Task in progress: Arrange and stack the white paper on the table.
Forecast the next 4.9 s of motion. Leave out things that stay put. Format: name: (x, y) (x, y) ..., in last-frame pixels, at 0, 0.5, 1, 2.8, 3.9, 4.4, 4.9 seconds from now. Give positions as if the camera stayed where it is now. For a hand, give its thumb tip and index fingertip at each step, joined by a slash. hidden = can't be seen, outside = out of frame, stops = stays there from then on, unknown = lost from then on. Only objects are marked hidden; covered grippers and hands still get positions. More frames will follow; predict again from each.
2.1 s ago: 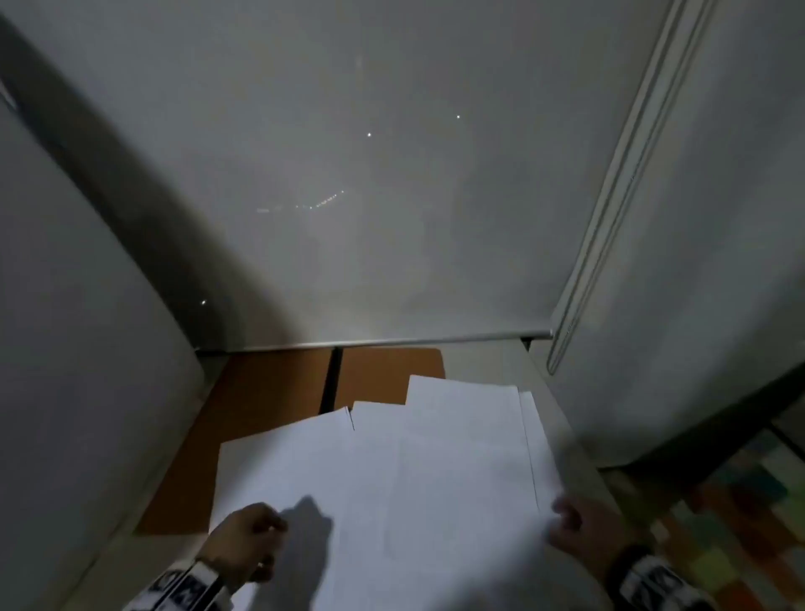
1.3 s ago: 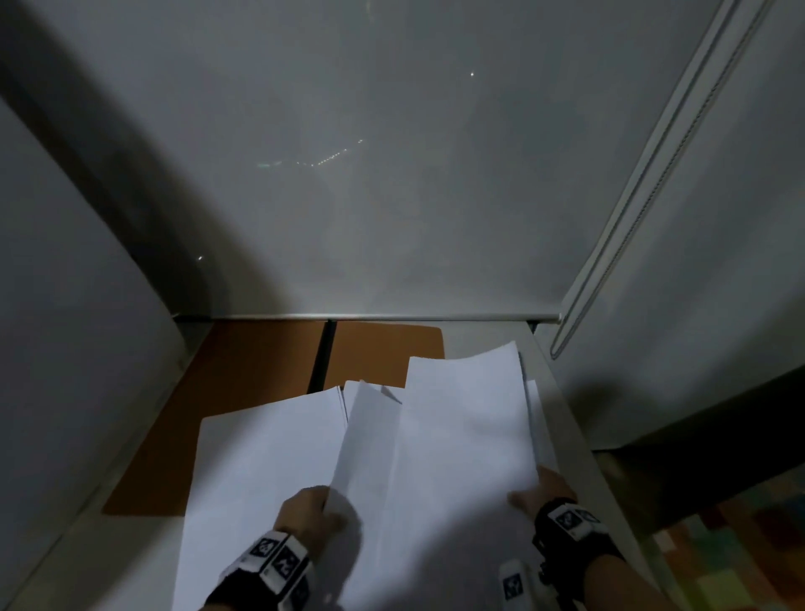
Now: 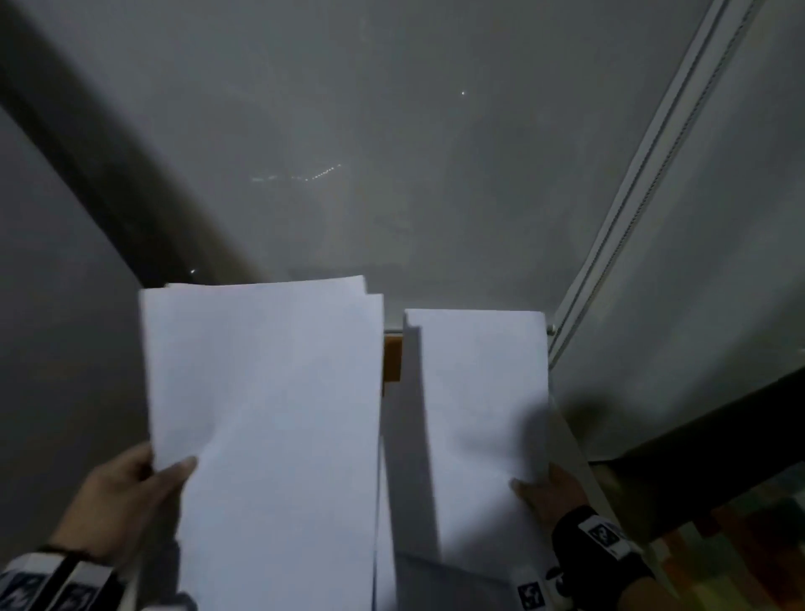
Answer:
stack of white paper: (475, 441) (406, 443) (434, 340) (559, 373) (423, 380) (423, 451) (598, 353)
single white paper sheet: (534, 452) (534, 452) (534, 452) (534, 452) (534, 452) (534, 452) (492, 527)
left hand: (191, 463)/(197, 460) (330, 442)/(323, 387) (346, 400)/(350, 375) unknown
right hand: (506, 481)/(513, 466) (454, 427)/(442, 432) (483, 392)/(496, 396) (578, 439)/(581, 432) (489, 426)/(492, 428) (479, 496)/(487, 498) (616, 420)/(619, 412)

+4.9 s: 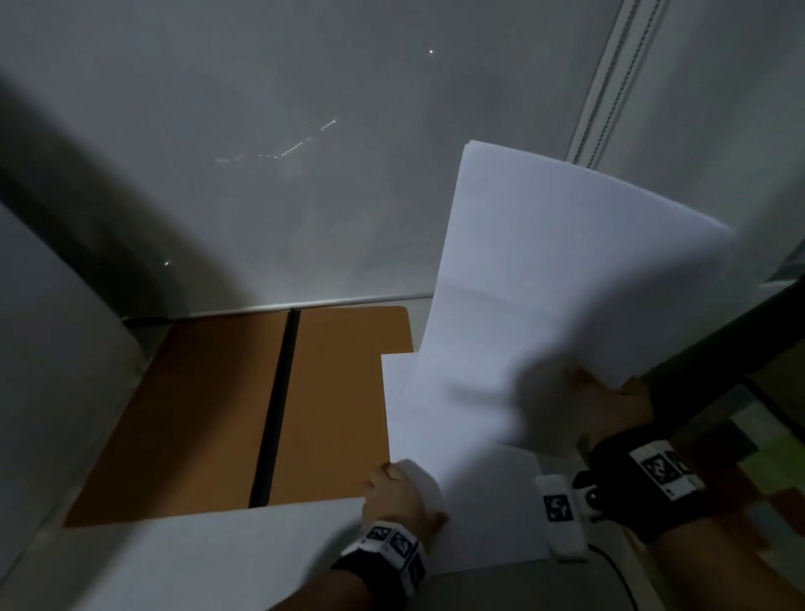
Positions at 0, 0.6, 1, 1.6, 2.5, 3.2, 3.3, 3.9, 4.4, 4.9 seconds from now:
stack of white paper: (553, 302) (531, 305) (527, 303) (411, 328) (382, 362) (381, 407) (380, 397) (373, 438) (349, 469) (362, 462)
single white paper sheet: (459, 479) (442, 495) (345, 439) (369, 315) hidden hidden hidden hidden hidden hidden
left hand: (441, 505)/(382, 466) (380, 526)/(350, 492) (279, 483)/(266, 482) (315, 380)/(298, 363) (336, 390)/(327, 361) (344, 451)/(327, 408) (334, 446)/(313, 407) (295, 535)/(313, 463) (264, 481)/(268, 393) (265, 448)/(271, 418)
right hand: (573, 365)/(576, 358) (550, 361)/(554, 367) (555, 358)/(550, 361) (453, 363)/(438, 357) (451, 372)/(453, 374) (437, 437)/(443, 444) (436, 431)/(443, 436) (431, 469)/(441, 456) (448, 401)/(427, 392) (408, 534)/(437, 519)

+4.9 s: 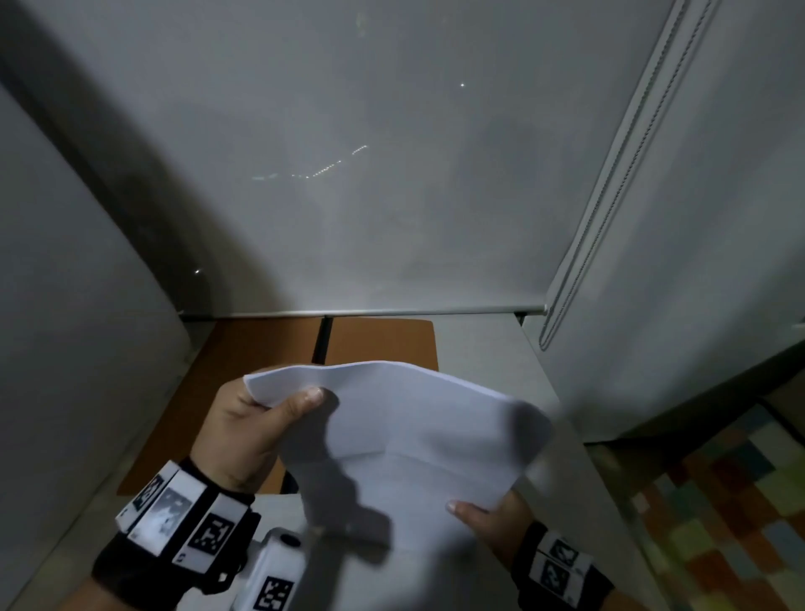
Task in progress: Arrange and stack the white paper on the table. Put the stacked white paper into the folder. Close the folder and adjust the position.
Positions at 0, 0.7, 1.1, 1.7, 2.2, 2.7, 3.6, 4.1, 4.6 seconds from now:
stack of white paper: (396, 447) (420, 366) (413, 379) (405, 432) (388, 440) (390, 442) hidden hidden hidden
brown folder with black spine: (277, 391) (306, 406) (311, 416) (318, 449) (307, 428) (311, 416) (390, 433) (378, 434) (353, 400)
left hand: (325, 416)/(327, 395) (211, 406)/(192, 388) (225, 437)/(175, 404) (182, 468)/(157, 411) (175, 412)/(195, 379) (229, 391)/(246, 363) (352, 469)/(354, 443) (299, 448)/(304, 432) (280, 409)/(290, 403)
right hand: (431, 523)/(458, 515) (457, 402)/(470, 393) (438, 402)/(468, 399) (443, 444)/(468, 437) (424, 460)/(438, 442) (429, 456)/(444, 430) (448, 417)/(445, 426) (441, 432)/(441, 433) (416, 397)/(414, 392)

